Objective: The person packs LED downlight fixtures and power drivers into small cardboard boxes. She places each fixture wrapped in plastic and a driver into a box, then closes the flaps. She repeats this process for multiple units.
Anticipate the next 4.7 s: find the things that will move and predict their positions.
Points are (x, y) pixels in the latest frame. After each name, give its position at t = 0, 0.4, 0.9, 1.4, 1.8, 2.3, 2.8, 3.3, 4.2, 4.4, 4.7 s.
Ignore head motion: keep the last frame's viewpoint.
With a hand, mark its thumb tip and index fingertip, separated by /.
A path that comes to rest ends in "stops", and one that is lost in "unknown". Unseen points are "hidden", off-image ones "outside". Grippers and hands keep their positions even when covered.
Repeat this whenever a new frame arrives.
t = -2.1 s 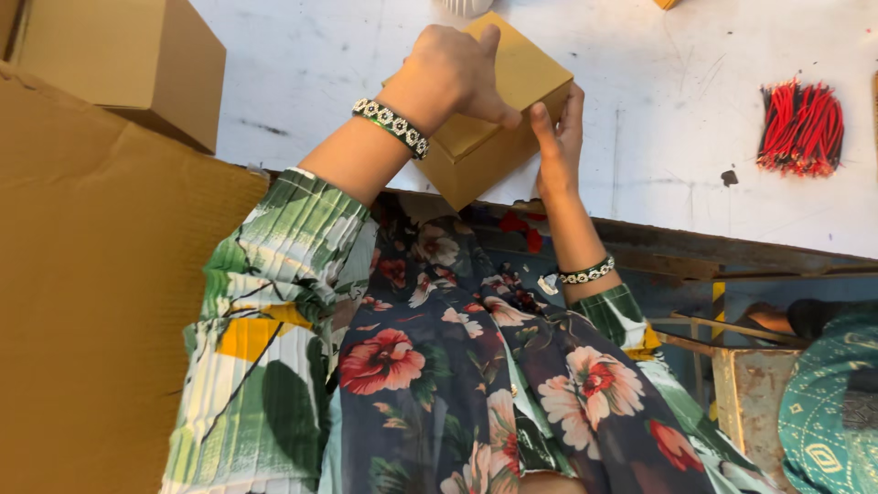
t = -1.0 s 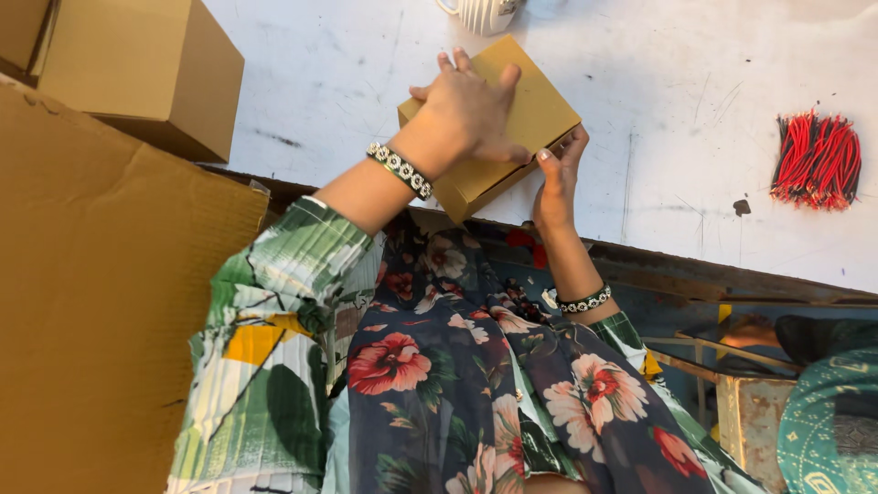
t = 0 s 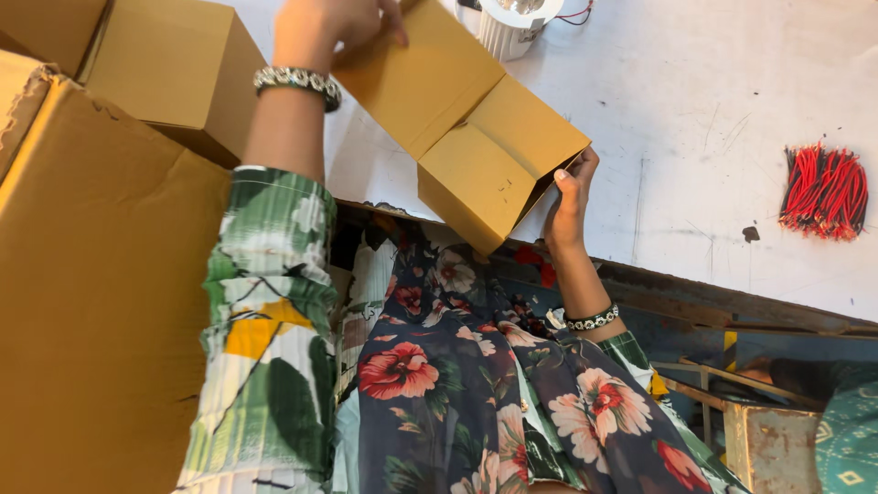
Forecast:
small brown cardboard box: (497, 162) (510, 162) (551, 151) (462, 148) (445, 138) (443, 138) (394, 151) (437, 119) stops
clear plastic bag: hidden hidden (449, 135) (449, 135) (449, 135) (449, 135) (417, 167) (452, 54) (436, 131) (427, 120) (426, 20)
right hand: (560, 175)/(573, 142) (564, 173)/(582, 141) (575, 172)/(595, 142) (521, 177)/(527, 153) (487, 161)/(496, 101) (516, 133)/(514, 117) (442, 166)/(420, 141) (522, 55)/(526, 52) (516, 65)/(513, 62) (516, 59)/(514, 54) (540, 78)/(578, 50)

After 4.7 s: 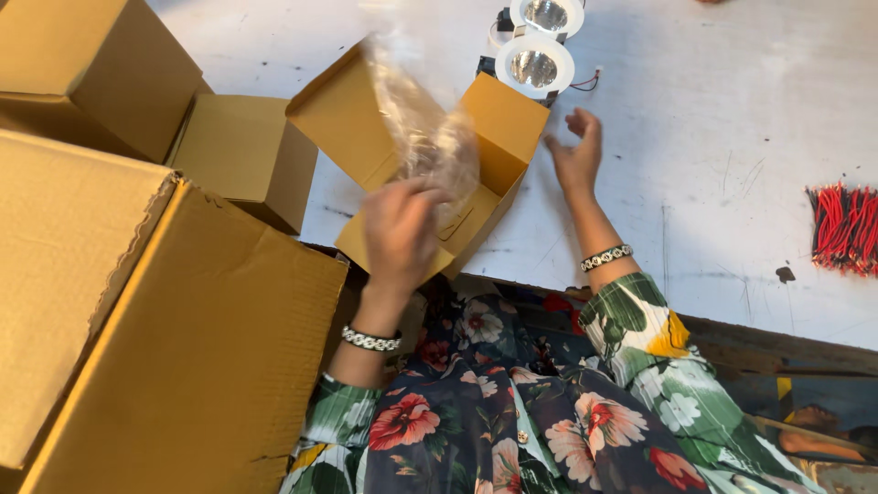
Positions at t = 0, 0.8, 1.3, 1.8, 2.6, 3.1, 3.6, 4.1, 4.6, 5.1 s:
clear plastic bag: (423, 117) (468, 128) (457, 137) (513, 145) (390, 147) (464, 156) (605, 164) (592, 193) (633, 234) (665, 225)
white LED downlight: (532, 69) (578, 97) (714, 187) (516, 260) (511, 258) (501, 242) (560, 222) (573, 204) (612, 258) (669, 241)
black power driver with wires: (487, 66) (536, 84) (606, 221) hidden hidden hidden hidden hidden hidden hidden
left hand: (428, 204)/(434, 199) (447, 206)/(454, 198) (413, 170)/(431, 143) (474, 177)/(468, 151) (520, 233)/(526, 217) (526, 293)/(519, 278) (549, 302)/(543, 293) (550, 313)/(545, 299) (536, 303)/(534, 258) (539, 311)/(548, 298)
right hand: (544, 134)/(576, 108) (552, 125)/(572, 112) (714, 227)/(691, 161) (516, 308)/(532, 235) (492, 281)/(560, 229) (489, 286)/(536, 235) (577, 243)/(552, 206) (630, 219)/(555, 188) (602, 245)/(565, 231) (726, 273)/(678, 185)

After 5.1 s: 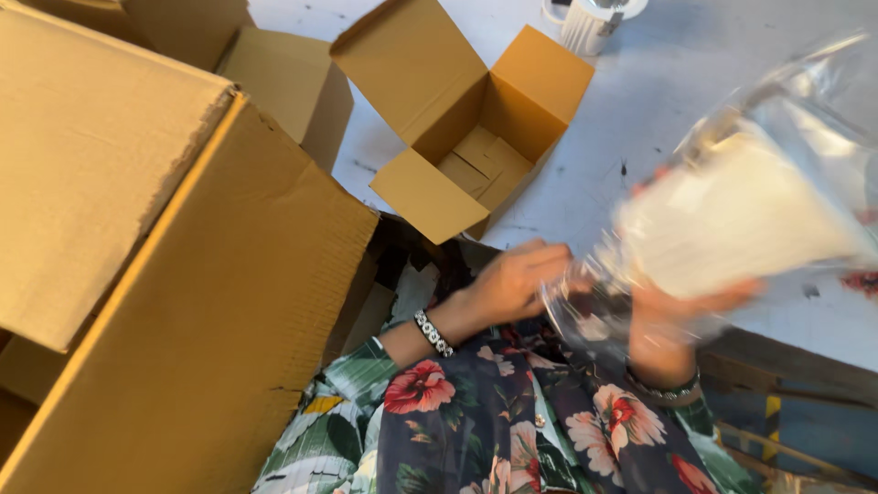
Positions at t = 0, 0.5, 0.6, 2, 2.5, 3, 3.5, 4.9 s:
small brown cardboard box: (487, 148) (504, 166) (504, 166) (519, 191) stops
clear plastic bag: (727, 206) (587, 126) (576, 128) (533, 196) (525, 192) (544, 190) stops
white LED downlight: (734, 220) (549, 133) (538, 139) (524, 190) (522, 189) (534, 187) stops
black power driver with wires: hidden (534, 256) (531, 259) (493, 280) (579, 321) (569, 161) (529, 145) (548, 218)
left hand: (565, 287)/(577, 274) (503, 216)/(515, 203) (503, 218)/(515, 206) (540, 238)/(537, 212) (554, 242)/(539, 222) (506, 214)/(503, 147) (506, 149)/(505, 124) (496, 234)/(518, 210)
right hand: (775, 263)/(734, 172) (557, 180)/(562, 91) (556, 178)/(545, 99) (513, 277)/(487, 279) (614, 336)/(609, 327) (638, 122)/(610, 127) (569, 169)/(562, 156) (616, 263)/(600, 173)

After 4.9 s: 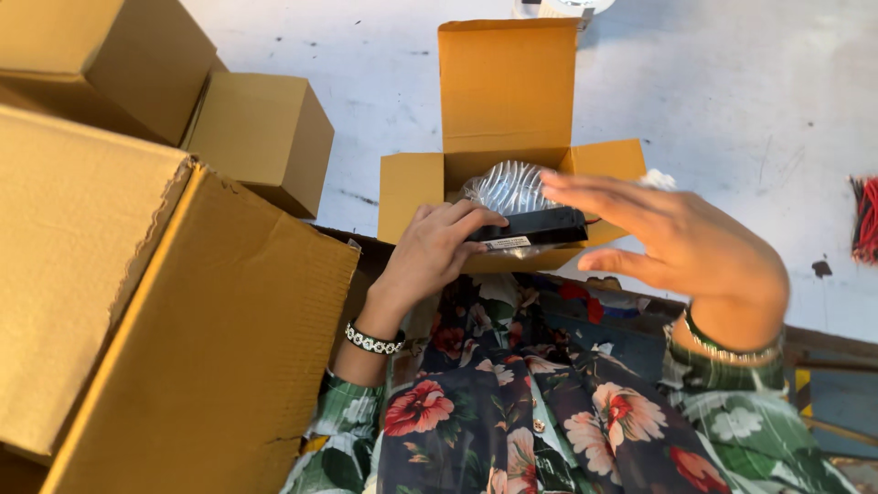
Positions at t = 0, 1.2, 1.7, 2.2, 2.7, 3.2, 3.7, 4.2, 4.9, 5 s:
clear plastic bag: (508, 196) (476, 205) (488, 197) (488, 210) (490, 198) (492, 193) (492, 193) (492, 193) (494, 197) (494, 189)
white LED downlight: (510, 192) (483, 201) (493, 194) (497, 208) (497, 196) (498, 188) (498, 188) (498, 188) (499, 190) (498, 183)
black power driver with wires: (528, 229) (510, 257) (498, 235) (509, 244) (509, 244) (533, 231) (524, 230) (524, 230) (506, 236) (501, 228)
left hand: (479, 249)/(497, 224) (506, 276)/(510, 241) (483, 240)/(466, 189) (447, 176)/(451, 144) (453, 174)/(447, 136) (511, 248)/(516, 230) (513, 258)/(515, 235) (512, 257)/(511, 240) (360, 209)/(394, 185) (357, 186)/(411, 166)
right hand: (593, 271)/(566, 184) (512, 231)/(468, 187) (508, 221)/(475, 169) (531, 232)/(481, 186) (531, 218)/(478, 173) (568, 234)/(566, 217) (580, 259)/(566, 216) (551, 187)/(556, 177) (625, 171)/(618, 163) (599, 180)/(587, 162)

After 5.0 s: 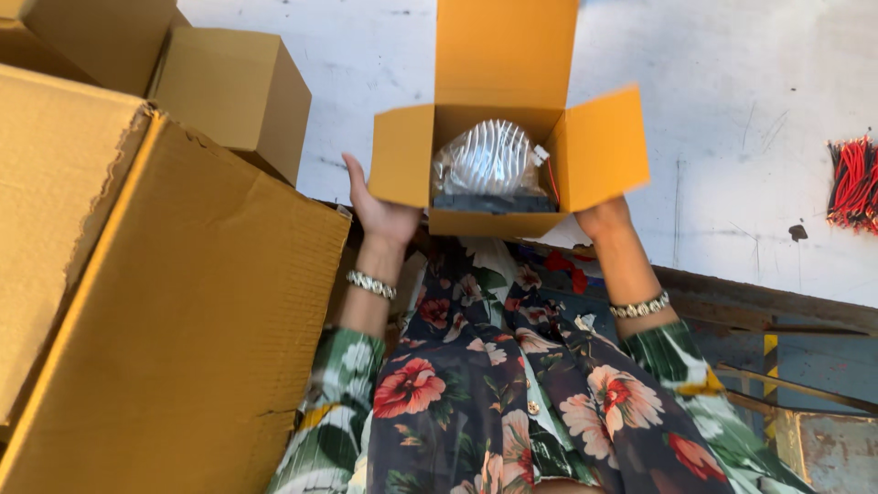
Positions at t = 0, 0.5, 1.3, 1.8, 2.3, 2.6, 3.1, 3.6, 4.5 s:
small brown cardboard box: (498, 167) (503, 159) (508, 161) (520, 156) (615, 142) (707, 116) (772, 10) stops
clear plastic bag: (487, 162) (503, 145) hidden hidden hidden hidden hidden hidden hidden
small brown cardboard box: (230, 100) (230, 100) (230, 100) (230, 100) (230, 100) (228, 86) (253, 91) (373, 74) (481, 148)
left hand: (341, 156)/(399, 135) (470, 124)/(429, 86) (460, 204)/(468, 193) (469, 207)/(474, 197) (544, 190)/(545, 138) (368, 130)/(330, 89) (391, 152)/(346, 101) (389, 157)/(338, 121) (485, 228)/(485, 211)
right hand: (596, 154)/(584, 136) (545, 141)/(563, 91) (556, 199)/(563, 189) (534, 217)/(548, 195) (591, 187)/(592, 158) (685, 139)/(707, 108) (515, 151)/(521, 121) (492, 139)/(501, 104) (545, 167)/(547, 140)

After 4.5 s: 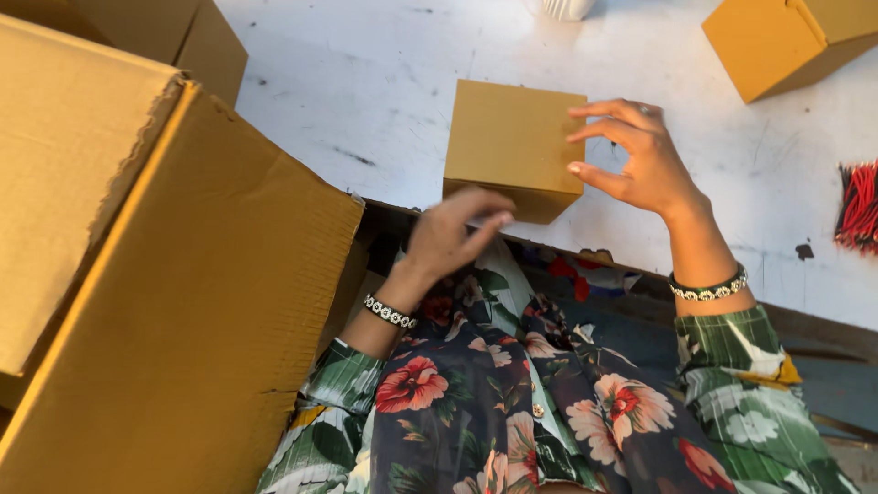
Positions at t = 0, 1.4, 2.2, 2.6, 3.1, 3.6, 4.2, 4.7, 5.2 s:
small brown cardboard box: (514, 147) (520, 153) (458, 115) (474, 120) (472, 134) (502, 142) stops
clear plastic bag: hidden hidden hidden (448, 112) (448, 112) (448, 112) (448, 112) (507, 135) (526, 126)
left hand: (507, 226)/(507, 211) (507, 220)/(505, 195) (501, 195)/(474, 130) (438, 192)/(412, 166) (509, 127)/(499, 91) (488, 156)/(487, 100) (493, 161)/(488, 92) (507, 168)/(487, 90) (452, 104)/(465, 116)
right hand: (572, 169)/(575, 144) outside (510, 194)/(523, 112) (489, 138)/(527, 105) (514, 129)/(536, 91) (574, 129)/(591, 95) (532, 126)/(537, 108) (533, 131)/(532, 130) (607, 62)/(594, 82)

